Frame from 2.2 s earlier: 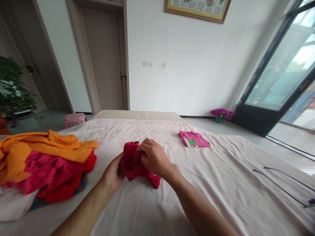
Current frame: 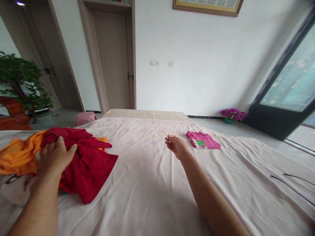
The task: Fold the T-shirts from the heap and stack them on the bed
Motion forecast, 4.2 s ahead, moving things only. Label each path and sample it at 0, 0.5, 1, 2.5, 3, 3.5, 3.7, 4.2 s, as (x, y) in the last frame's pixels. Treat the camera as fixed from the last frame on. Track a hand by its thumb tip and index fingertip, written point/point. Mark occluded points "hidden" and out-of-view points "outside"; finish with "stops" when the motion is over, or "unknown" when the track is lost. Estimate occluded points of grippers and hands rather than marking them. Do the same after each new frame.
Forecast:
dark red T-shirt: (81, 161) (75, 157) stops
pink T-shirt with green and white lettering: (203, 140) (203, 140) (206, 140) (144, 174) (156, 160) stops
left hand: (78, 145)/(67, 143) (121, 145)/(122, 142) (127, 160)/(131, 156) (128, 158)/(131, 157) (132, 158)/(135, 155) (131, 161)/(136, 157) (130, 162)/(134, 162) (134, 158)/(136, 162)
right hand: (167, 139)/(168, 137) (192, 145)/(193, 140) (195, 148)/(193, 143) (150, 178)/(146, 174) (174, 142)/(176, 136) (168, 152)/(165, 151) (168, 149)/(166, 150) (167, 139)/(167, 141)

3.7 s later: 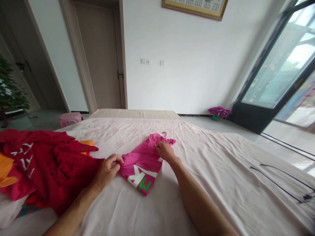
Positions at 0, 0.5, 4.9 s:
right hand: (158, 148)/(157, 149) (156, 139)/(157, 141) (155, 150)/(153, 149)

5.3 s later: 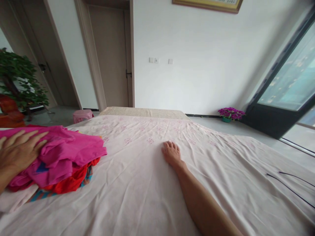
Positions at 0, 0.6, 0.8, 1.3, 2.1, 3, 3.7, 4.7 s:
pink T-shirt with green and white lettering: hidden hidden (42, 153) (42, 153) (42, 153) (43, 148) (57, 153) (126, 157)
right hand: (164, 149)/(165, 144) (163, 148)/(167, 142) (163, 148)/(167, 143) (181, 151)/(183, 145) (191, 151)/(192, 147) (191, 152)/(193, 147) (192, 152)/(193, 147) (153, 149)/(153, 144)

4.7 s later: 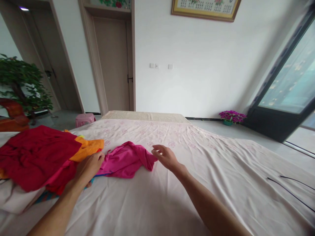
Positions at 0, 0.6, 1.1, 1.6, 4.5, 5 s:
pink T-shirt with green and white lettering: (126, 160) (140, 154) (143, 175) (149, 171) (161, 158) (161, 160)
left hand: (104, 155)/(103, 161) (126, 154)/(130, 154) (121, 152)/(118, 152) (139, 127)/(138, 124) unknown
right hand: (152, 152)/(152, 147) (175, 129)/(173, 128) (182, 144)/(180, 140) (206, 143)/(203, 142) (200, 166)/(197, 156) unknown

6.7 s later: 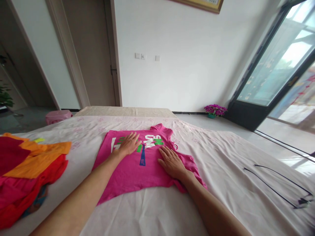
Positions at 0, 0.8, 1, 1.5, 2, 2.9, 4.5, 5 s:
pink T-shirt with green and white lettering: (142, 161) (142, 161) (142, 161) (142, 161) (142, 161) (139, 164) (137, 151) (136, 154)
left hand: (139, 141)/(137, 135) (118, 136)/(116, 131) (118, 137)/(115, 135) (127, 167)/(128, 155) (113, 178)/(116, 163) (89, 204)/(95, 200) (97, 157)/(98, 152) (91, 162)/(95, 156)
right hand: (158, 160)/(159, 149) (159, 160)/(159, 149) (159, 159)/(159, 149) (159, 160)/(159, 150) (185, 168)/(180, 159) (197, 175)/(189, 172) (183, 153)/(187, 158) (187, 156)/(187, 155)

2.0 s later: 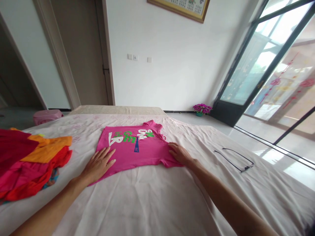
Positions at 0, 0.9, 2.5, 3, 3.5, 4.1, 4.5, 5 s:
pink T-shirt with green and white lettering: (135, 147) (135, 147) (132, 140) (132, 142) stops
left hand: (113, 161)/(115, 151) (97, 177)/(100, 174) (99, 146)/(99, 142) (94, 150)/(96, 145) (95, 150)/(96, 147) (95, 148)/(95, 146) (94, 148)/(95, 147) (114, 160)/(118, 156)
right hand: (170, 150)/(166, 145) (177, 154)/(172, 153) (169, 141)/(172, 145) (173, 143)/(173, 143) (158, 131)/(161, 135) (158, 134)/(157, 131) (155, 139)/(155, 135) (165, 138)/(167, 135)

